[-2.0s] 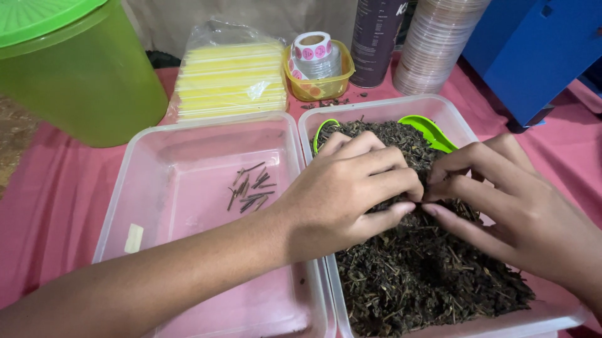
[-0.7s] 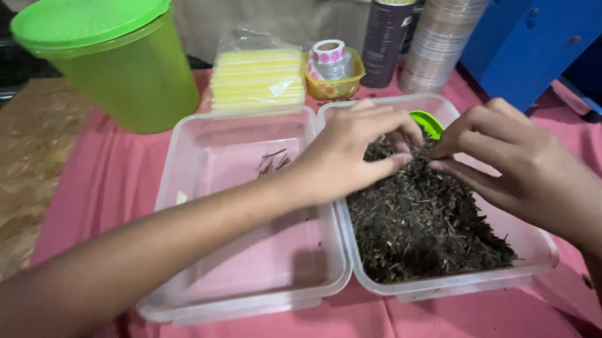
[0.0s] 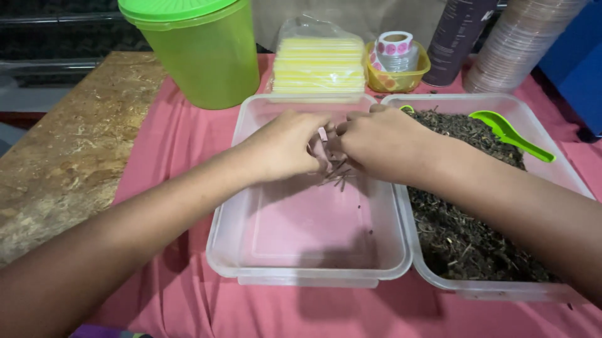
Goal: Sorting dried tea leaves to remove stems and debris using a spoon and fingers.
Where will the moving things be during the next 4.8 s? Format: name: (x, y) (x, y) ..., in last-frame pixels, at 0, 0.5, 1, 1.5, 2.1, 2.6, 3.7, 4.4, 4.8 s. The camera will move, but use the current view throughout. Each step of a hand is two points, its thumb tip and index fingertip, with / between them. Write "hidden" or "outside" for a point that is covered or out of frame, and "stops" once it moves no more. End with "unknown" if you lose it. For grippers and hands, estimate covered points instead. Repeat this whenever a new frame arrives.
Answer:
green plastic spoon: (508, 133) (508, 133) (508, 133) (539, 118) (531, 118) (547, 125) (533, 137) (533, 143) (529, 139)
left hand: (317, 165)/(325, 147) (324, 174)/(320, 166) (362, 132)/(358, 131) (491, 122)/(498, 105) (482, 135)/(470, 132) (475, 119)/(474, 116) (462, 142)/(460, 139) (469, 145)/(467, 145) (471, 137)/(472, 133)
right hand: (350, 151)/(343, 150) (365, 148)/(357, 149) (528, 124)/(537, 114) (554, 144)/(557, 138) (541, 150)/(541, 147) (528, 150)/(529, 146) (541, 153)/(537, 143) (550, 149)/(537, 135) (542, 148)/(535, 137)

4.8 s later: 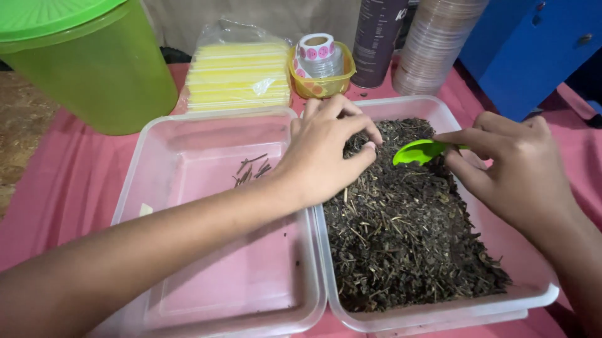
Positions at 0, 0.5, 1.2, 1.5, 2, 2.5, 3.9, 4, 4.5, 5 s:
thin dark tea stem: hidden hidden hidden (404, 153) (412, 165) (412, 154) stops
left hand: (374, 150)/(377, 145) (374, 153)/(377, 153) (399, 167)/(403, 161) (397, 158)/(400, 147) (404, 174)/(416, 153) (393, 162)/(407, 143) (401, 159)/(396, 158) (402, 158)/(396, 158) (401, 160)/(395, 159) (402, 163)/(402, 155)
right hand: (447, 152)/(440, 141) (449, 150)/(439, 143) (452, 150)/(441, 139) (454, 145)/(450, 133) (431, 176)/(422, 161) (432, 160)/(428, 155) (431, 159)/(425, 150) (430, 158)/(425, 149) (432, 159)/(425, 151) (427, 162)/(427, 159)

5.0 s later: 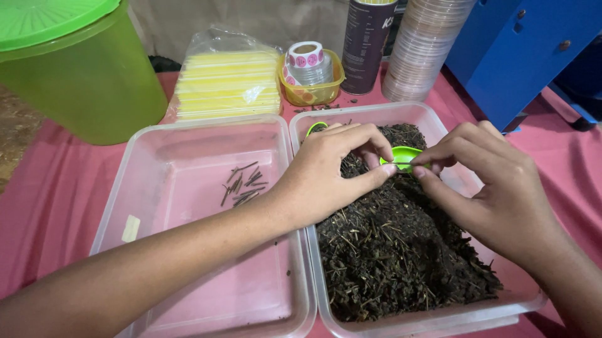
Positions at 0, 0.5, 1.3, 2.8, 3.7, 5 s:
left hand: (391, 171)/(390, 163) (392, 164)/(391, 163) (388, 163)/(387, 161) (384, 168)/(381, 169) (390, 168)/(389, 167) (399, 187)/(401, 175)

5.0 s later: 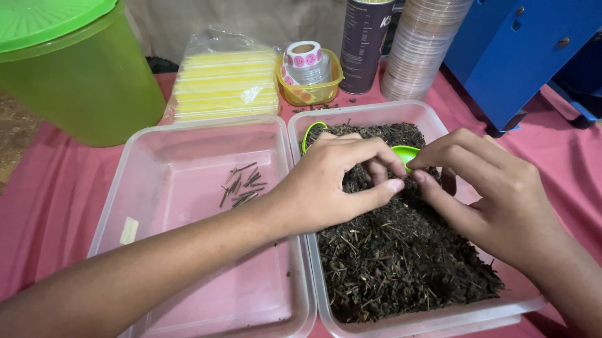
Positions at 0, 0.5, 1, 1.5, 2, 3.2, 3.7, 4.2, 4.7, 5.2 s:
green plastic spoon: (406, 155) (406, 155) (406, 155) (406, 155) (406, 155) (433, 176) (408, 175) (407, 201) (423, 241) (406, 186)
thin dark tea stem: (410, 172) (425, 165) hidden hidden hidden hidden hidden hidden hidden hidden
left hand: (399, 187)/(401, 175) (393, 188)/(416, 168) (404, 189)/(399, 175) (400, 186)/(393, 176) (395, 175)/(390, 174) (360, 135)/(359, 140) (360, 135)/(357, 141) (358, 135)/(356, 143) (360, 137)/(358, 145) (363, 139)/(358, 147)
right hand: (417, 175)/(412, 171) (422, 173)/(422, 166) (408, 192)/(411, 180) (409, 189)/(407, 183) (409, 185)/(411, 178) (465, 179)/(453, 174) (432, 181)/(411, 167) (448, 190)/(420, 180) (452, 223)/(435, 232) (436, 189)/(417, 180)

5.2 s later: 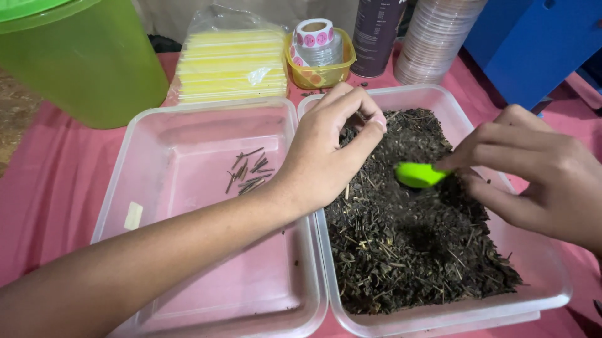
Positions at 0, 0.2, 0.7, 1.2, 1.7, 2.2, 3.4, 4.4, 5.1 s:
green plastic spoon: (427, 174) (421, 161) (402, 253) (414, 185) (451, 272) (465, 218) (452, 127) (428, 168) (440, 216)
right hand: (458, 178)/(437, 168) (453, 160)/(431, 146) (438, 236)/(401, 236) (448, 181)/(416, 165) (478, 245)/(450, 253) (489, 198)/(461, 201) (497, 110)/(489, 114) (467, 156)/(450, 138) (471, 201)/(447, 204)

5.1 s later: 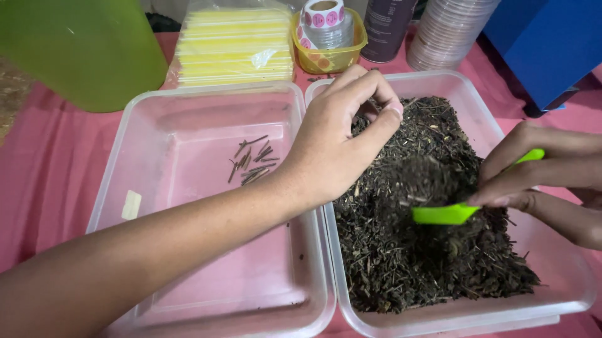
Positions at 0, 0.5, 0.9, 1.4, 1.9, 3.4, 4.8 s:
green plastic spoon: (458, 212) (464, 131) (457, 122) (454, 131) (487, 145) (470, 221) (477, 233)
left hand: (398, 111)/(392, 122) (397, 108)/(391, 122) (398, 122)/(397, 124) (407, 138)/(400, 133) (411, 137)/(402, 137) (416, 134)/(403, 134) (412, 129)/(401, 136)
right hand: (491, 196)/(465, 199) (510, 109)/(495, 102) (494, 113)/(486, 106) (468, 137)/(470, 113) (515, 141)/(517, 145) (469, 206)/(484, 201) (473, 219)/(485, 218)

